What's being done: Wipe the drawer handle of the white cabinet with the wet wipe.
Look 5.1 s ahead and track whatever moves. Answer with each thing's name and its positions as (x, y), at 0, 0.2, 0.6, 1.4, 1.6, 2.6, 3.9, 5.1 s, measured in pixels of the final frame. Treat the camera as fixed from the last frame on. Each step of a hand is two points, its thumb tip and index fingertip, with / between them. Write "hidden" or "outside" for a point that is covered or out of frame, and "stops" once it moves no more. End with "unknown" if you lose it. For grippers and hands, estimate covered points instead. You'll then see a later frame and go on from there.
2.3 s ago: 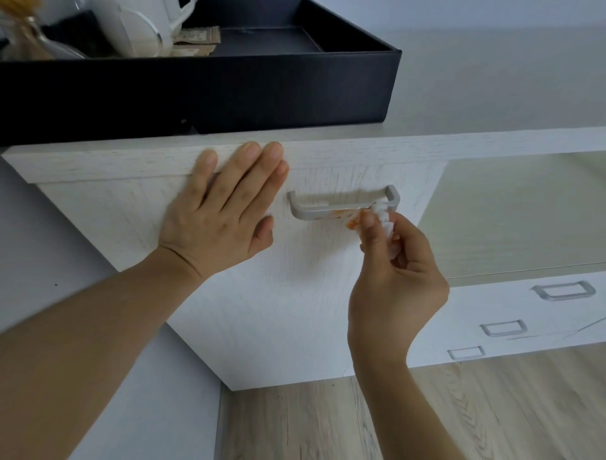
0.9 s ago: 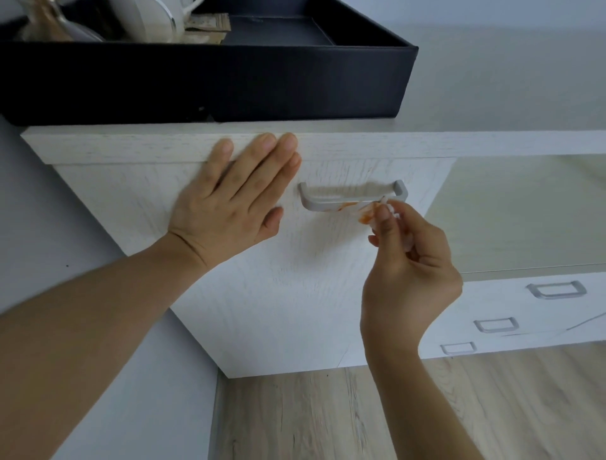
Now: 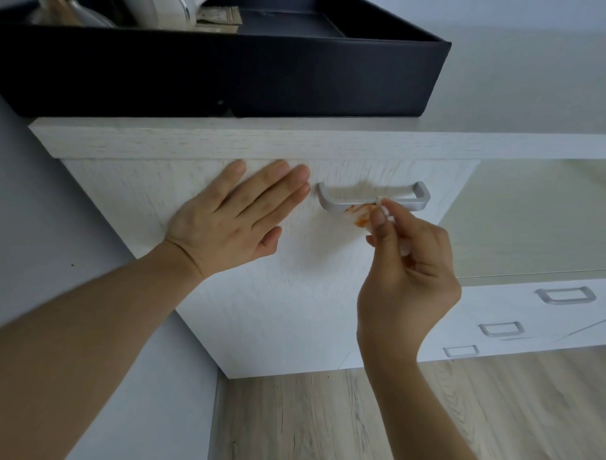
crumpled white wet wipe: (376, 217) (362, 218) (367, 218) (351, 220) (351, 220) (357, 233) (444, 202) outside
left hand: (277, 215)/(303, 170) (279, 215)/(306, 170) (278, 215)/(305, 171) (277, 221)/(297, 175) (276, 222)/(297, 177) (276, 222)/(299, 178) (274, 221)/(296, 177) outside
right hand: (379, 214)/(391, 196) (369, 214)/(374, 197) (368, 213)/(373, 195) (350, 221)/(354, 204) (354, 221)/(356, 204) (353, 231)/(354, 218) (451, 196)/(441, 190) unknown

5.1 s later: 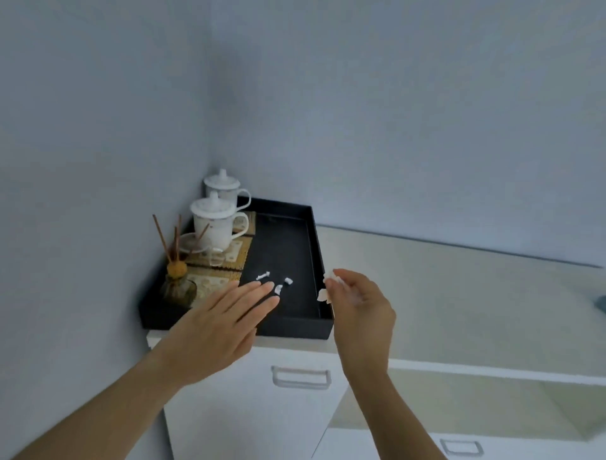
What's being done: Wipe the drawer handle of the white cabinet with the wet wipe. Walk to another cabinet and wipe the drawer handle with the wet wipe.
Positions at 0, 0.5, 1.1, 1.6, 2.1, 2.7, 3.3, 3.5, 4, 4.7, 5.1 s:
crumpled white wet wipe: (329, 287) (308, 166) (116, 247) hidden hidden hidden hidden hidden hidden hidden hidden
left hand: (254, 323)/(271, 292) (247, 180)/(246, 144) outside unknown
right hand: (329, 276)/(329, 271) (309, 154)/(298, 152) (118, 225)/(75, 239) unknown

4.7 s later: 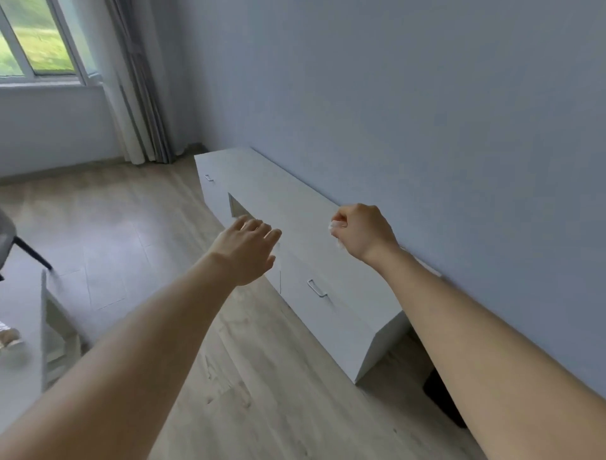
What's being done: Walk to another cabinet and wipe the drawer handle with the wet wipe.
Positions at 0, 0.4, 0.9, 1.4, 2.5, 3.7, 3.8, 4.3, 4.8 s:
crumpled white wet wipe: (336, 229) (314, 210) (322, 233) (313, 271) (321, 296) (317, 292) stops
left hand: (278, 251)/(280, 224) (279, 222)/(284, 209) (299, 236)/(309, 227) (306, 280)/(311, 264) (313, 289)/(309, 270) stops
right hand: (338, 223)/(334, 228) (317, 206)/(314, 210) (323, 232)/(320, 234) (312, 269)/(312, 268) (324, 296)/(323, 293) (318, 293)/(319, 291) (319, 294)/(320, 292) (316, 290)/(317, 288) (314, 289)/(317, 287)

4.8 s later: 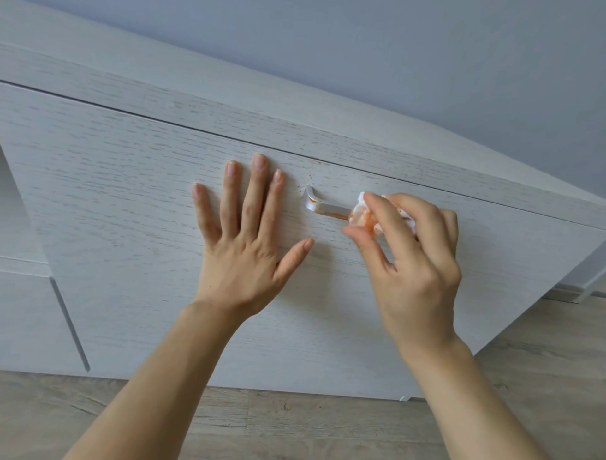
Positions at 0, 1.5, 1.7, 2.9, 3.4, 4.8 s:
crumpled white wet wipe: (371, 215) (351, 212) (330, 207) (353, 213) (322, 196) (184, 229)
left hand: (309, 231)/(273, 163) (297, 229)/(270, 165) (296, 234)/(268, 171) (302, 235)/(269, 169) (300, 236)/(270, 170) (100, 302)/(109, 230)
right hand: (363, 213)/(373, 199) (347, 215)/(356, 193) (328, 203)/(332, 191) (339, 208)/(348, 199) (309, 181)/(315, 193) (181, 222)/(178, 223)

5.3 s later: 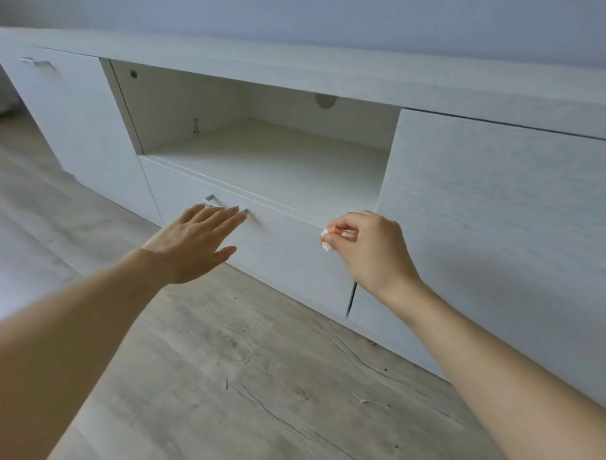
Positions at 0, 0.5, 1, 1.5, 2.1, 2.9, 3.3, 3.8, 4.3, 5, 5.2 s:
crumpled white wet wipe: (332, 237) (247, 215) (238, 213) (233, 210) (223, 209) (246, 222) (234, 222) (225, 212) (214, 207) (214, 208) (206, 204)
left hand: (238, 243)/(246, 203) (208, 214)/(207, 168) (213, 223)/(214, 178) (217, 227)/(213, 176) (224, 218)/(215, 174) (224, 220)/(213, 173) (225, 220)/(214, 174) (218, 223)/(208, 180) (224, 226)/(208, 182) (224, 224)/(209, 181) (221, 225)/(203, 183)
right hand: (328, 235)/(325, 241) (245, 211)/(245, 213) (238, 210)/(241, 208) (235, 212)/(236, 206) (225, 209)/(228, 205) (250, 213)/(250, 210) (241, 211)/(234, 210) (227, 214)/(226, 211) (218, 205)/(217, 206) (215, 204)/(215, 205) (209, 200)/(208, 202)

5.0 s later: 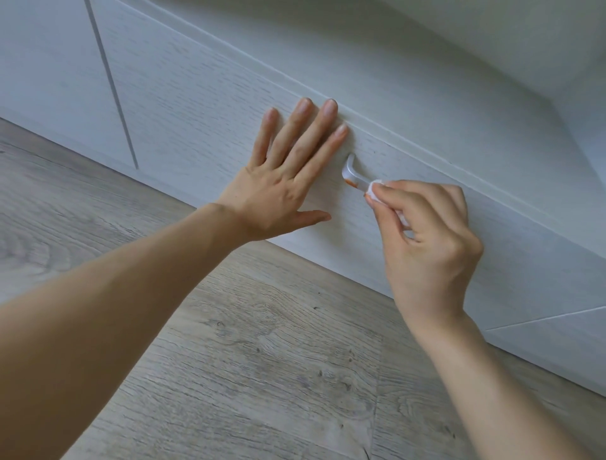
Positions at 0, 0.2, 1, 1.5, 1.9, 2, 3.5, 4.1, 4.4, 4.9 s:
crumpled white wet wipe: (382, 197) (352, 181) (362, 187) (356, 181) (347, 180) (351, 176) (456, 236) (408, 236) (367, 213) (435, 55)
left hand: (329, 203)/(334, 116) (316, 202)/(320, 120) (322, 205)/(320, 121) (323, 204)/(322, 119) (323, 201)/(319, 119) (323, 202)/(320, 119) (315, 207)/(323, 120) (312, 215)/(327, 126) (275, 212)/(310, 128) (133, 206)/(165, 50)
right hand: (385, 189)/(381, 188) (365, 174)/(360, 179) (364, 172)/(360, 182) (354, 156)/(348, 153) (356, 163)/(357, 160) (359, 163)/(359, 160) (450, 219)/(462, 202) (424, 215)/(426, 205) (380, 185)/(374, 181) (419, 33)/(401, 31)

